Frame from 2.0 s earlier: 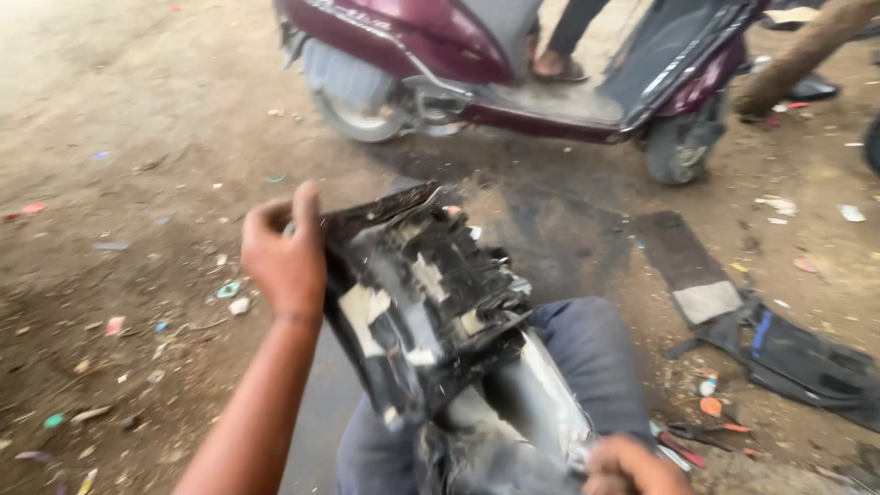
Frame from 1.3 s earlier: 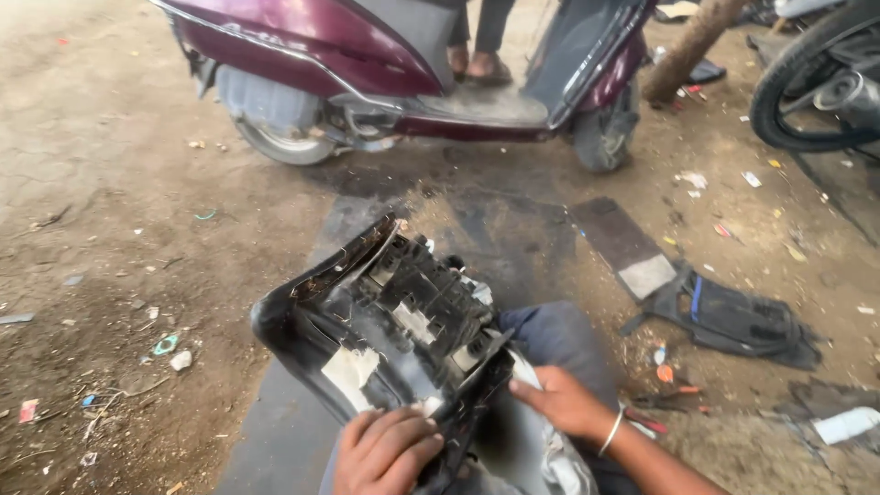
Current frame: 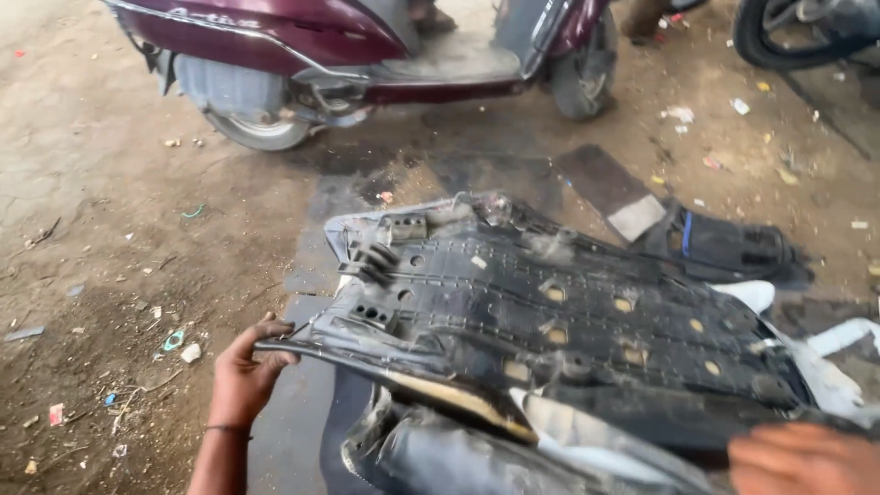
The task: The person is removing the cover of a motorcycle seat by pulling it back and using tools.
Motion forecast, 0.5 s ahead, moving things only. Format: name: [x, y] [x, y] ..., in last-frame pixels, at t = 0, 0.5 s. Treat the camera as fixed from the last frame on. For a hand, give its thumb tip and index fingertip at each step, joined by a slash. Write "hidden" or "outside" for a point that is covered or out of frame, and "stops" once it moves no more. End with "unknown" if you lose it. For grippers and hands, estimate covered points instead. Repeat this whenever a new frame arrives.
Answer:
black motorcycle seat with plastic base: [550, 330] [539, 309]
black seat cover with pale lining: [564, 454] [516, 471]
left hand: [297, 356]/[293, 334] [482, 330]/[459, 311]
right hand: outside/[749, 475] [524, 475]/[554, 417]

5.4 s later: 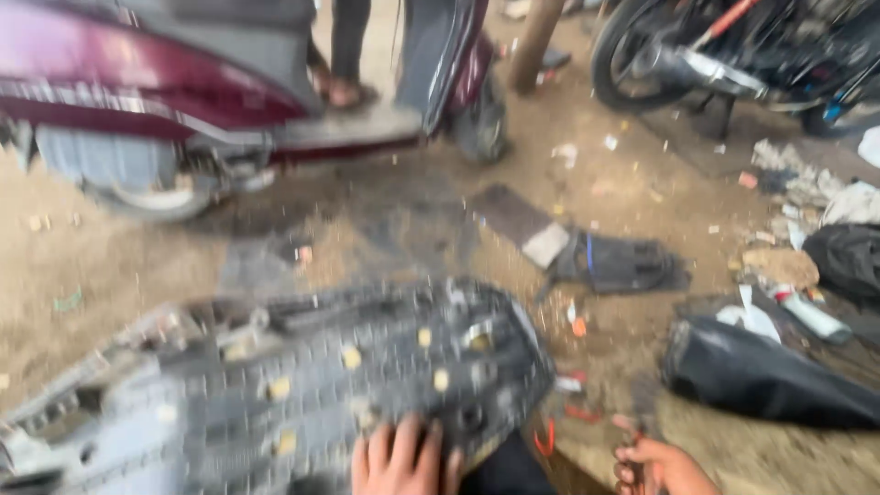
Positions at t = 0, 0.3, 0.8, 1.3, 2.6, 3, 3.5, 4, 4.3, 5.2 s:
black motorcycle seat with plastic base: [275, 392] [257, 390] [251, 401] [280, 380] [299, 376] [301, 378] [287, 382] [294, 381] [294, 380] [307, 363]
metal pliers with orange handle: [641, 426] [651, 384] [612, 382] [600, 362] [632, 399] [613, 351] [599, 350] [597, 355] [599, 387] [594, 355]
left hand: [446, 457]/[425, 431] [467, 457]/[439, 420] [463, 458]/[439, 422] [468, 470]/[449, 427] [474, 473]/[457, 431] [479, 470]/[460, 427] [476, 469]/[455, 428] [477, 459]/[455, 421] [475, 461]/[454, 421] [477, 450]/[457, 417]
right hand: [624, 454]/[612, 420] [635, 425]/[665, 387] [623, 419]/[623, 398] [637, 390]/[621, 363] [613, 429]/[601, 423] [652, 365]/[645, 348] [668, 353]/[652, 338] [659, 376]/[649, 361] [628, 433]/[644, 423] [621, 375]/[636, 379]

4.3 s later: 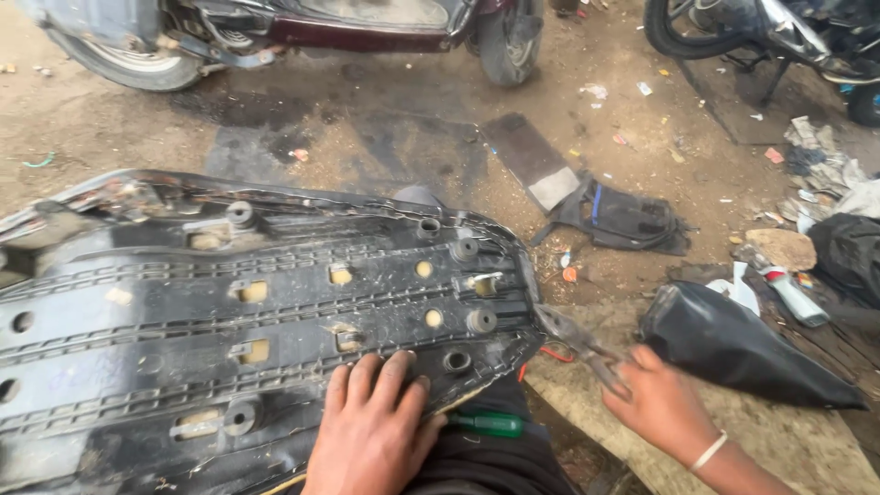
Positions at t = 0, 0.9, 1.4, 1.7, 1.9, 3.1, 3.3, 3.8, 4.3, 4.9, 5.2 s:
black motorcycle seat with plastic base: [241, 323] [260, 306] [267, 311] [270, 297] [267, 298] [328, 277] [329, 278] [322, 286] [308, 302] [305, 296] [302, 293]
metal pliers with orange handle: [584, 348] [581, 315] [582, 323] [581, 328] [599, 348] [610, 372] [623, 374] [590, 379] [572, 317] [555, 295] [553, 294]
left hand: [438, 418]/[419, 375] [442, 406]/[424, 371] [442, 414]/[427, 378] [442, 413]/[429, 377] [442, 415]/[428, 380] [456, 412]/[446, 361] [458, 407]/[450, 355] [510, 400]/[508, 348] [488, 393]/[509, 349] [483, 397]/[505, 354] [480, 397]/[502, 355]
right hand: [609, 396]/[627, 387] [607, 338]/[624, 343] [609, 350]/[621, 350] [613, 361]/[622, 354] [625, 386]/[645, 386] [617, 426]/[600, 406] [619, 424]/[602, 394] [601, 428]/[591, 389] [583, 370]/[581, 335] [576, 345]/[576, 314] [573, 344]/[578, 316]

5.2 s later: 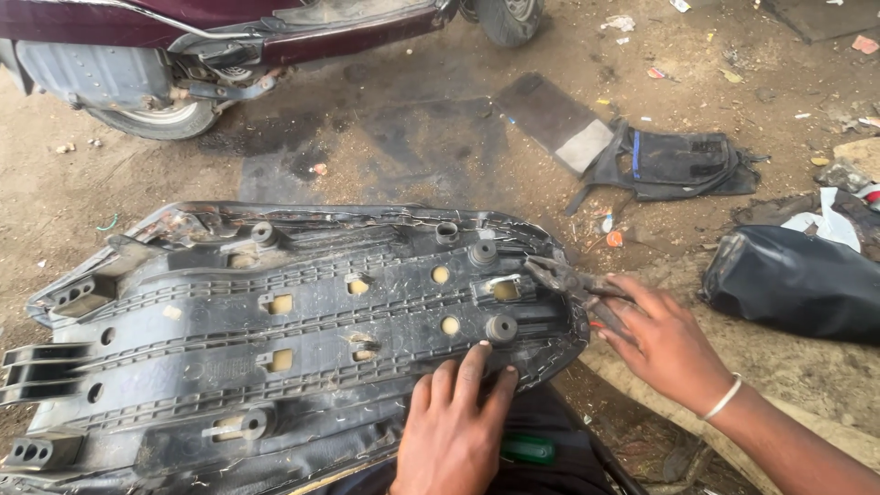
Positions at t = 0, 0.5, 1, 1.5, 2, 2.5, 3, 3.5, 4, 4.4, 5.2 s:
black motorcycle seat with plastic base: [296, 337] [301, 353] [308, 336] [301, 338] [295, 345] [297, 343] [321, 342] [319, 341] [309, 339] [311, 340] [304, 337]
metal pliers with orange handle: [577, 286] [605, 324] [708, 296] [600, 302] [586, 306] [611, 324] [605, 327] [610, 329] [615, 333] [699, 325] [634, 327]
left hand: [489, 416]/[507, 369] [489, 441]/[508, 394] [478, 470]/[491, 442] [484, 475]/[495, 449] [474, 479]/[491, 452] [478, 469]/[482, 449] [458, 468]/[474, 445] [470, 479]/[483, 462] outside/[488, 485] outside/[484, 489] outside/[481, 480]
right hand: [606, 340]/[609, 308] [612, 362]/[616, 359] [655, 360]/[662, 315] [642, 347]/[623, 311] [635, 323]/[630, 306] [608, 352]/[610, 354] [660, 358]/[640, 321] [671, 372]/[647, 327] [627, 373]/[639, 359] [659, 373]/[657, 332] [700, 378]/[678, 334]

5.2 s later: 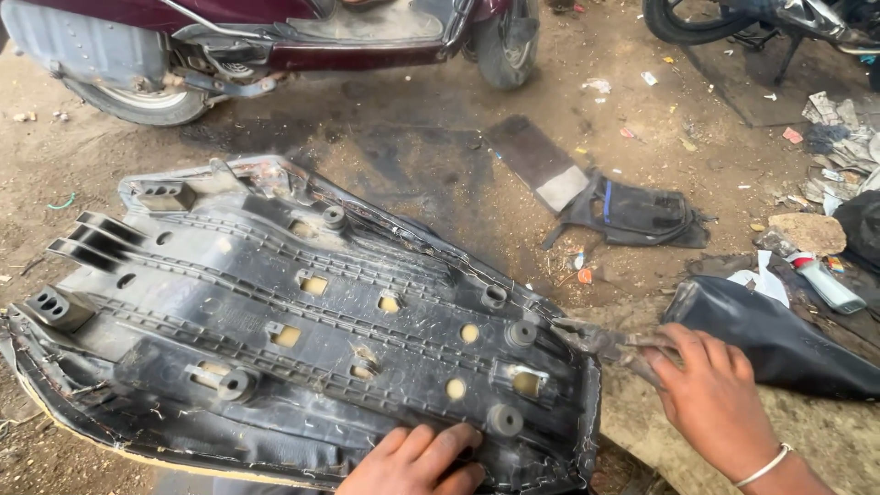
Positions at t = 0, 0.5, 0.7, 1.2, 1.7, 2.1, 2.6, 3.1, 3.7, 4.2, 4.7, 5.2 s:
black motorcycle seat with plastic base: [309, 323] [306, 320] [304, 328] [322, 329] [288, 367] [287, 359] [302, 341] [301, 335] [301, 337] [298, 344] [296, 334] [302, 338]
metal pliers with orange handle: [608, 344] [615, 358] [618, 356] [582, 377] [511, 406] [553, 413] [525, 337] [528, 344] [555, 316] [509, 327] [523, 343] [533, 352]
left hand: [460, 492]/[473, 473] outside/[464, 476] outside/[446, 485] [345, 471]/[341, 411] [257, 467]/[257, 436] [253, 451]/[256, 426] [269, 454]/[272, 418] stops
right hand: [661, 390]/[645, 350] [619, 397]/[626, 396] [616, 401]/[613, 413] [600, 415]/[604, 372] [577, 426]/[537, 389] [581, 443]/[573, 421] [544, 383]/[535, 349] [567, 356]/[563, 330] [548, 380]/[536, 365] [570, 298]/[533, 290] [572, 321]/[558, 300] [579, 355]/[554, 334]

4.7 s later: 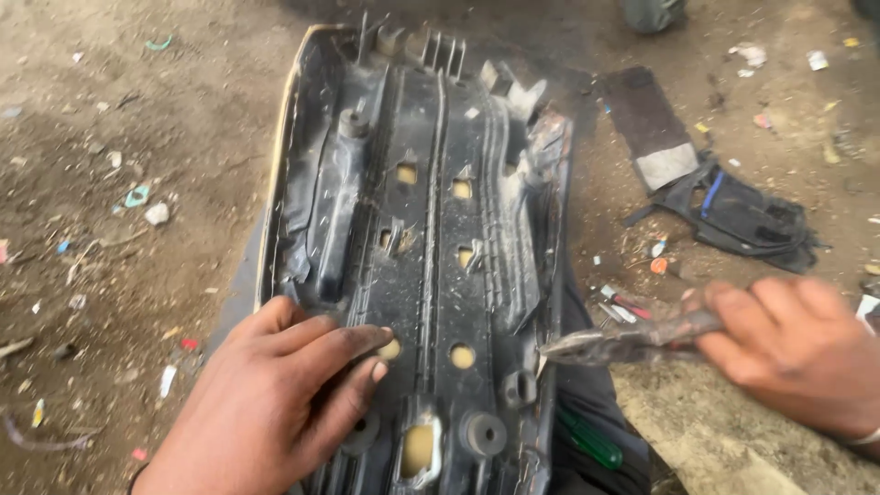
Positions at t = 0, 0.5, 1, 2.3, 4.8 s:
black motorcycle seat with plastic base: [419, 261] [420, 267] [423, 271] [364, 277] hidden
metal pliers with orange handle: [633, 341] [631, 352] [695, 343] [652, 323] [698, 269]
left hand: [370, 383]/[378, 342] [361, 380]/[374, 345] [362, 378]/[374, 345] [296, 454]/[270, 453] unknown
right hand: [706, 339]/[697, 310] [686, 372]/[669, 342] [668, 385]/[658, 351] [654, 380]/[660, 340] [761, 315]/[758, 278]

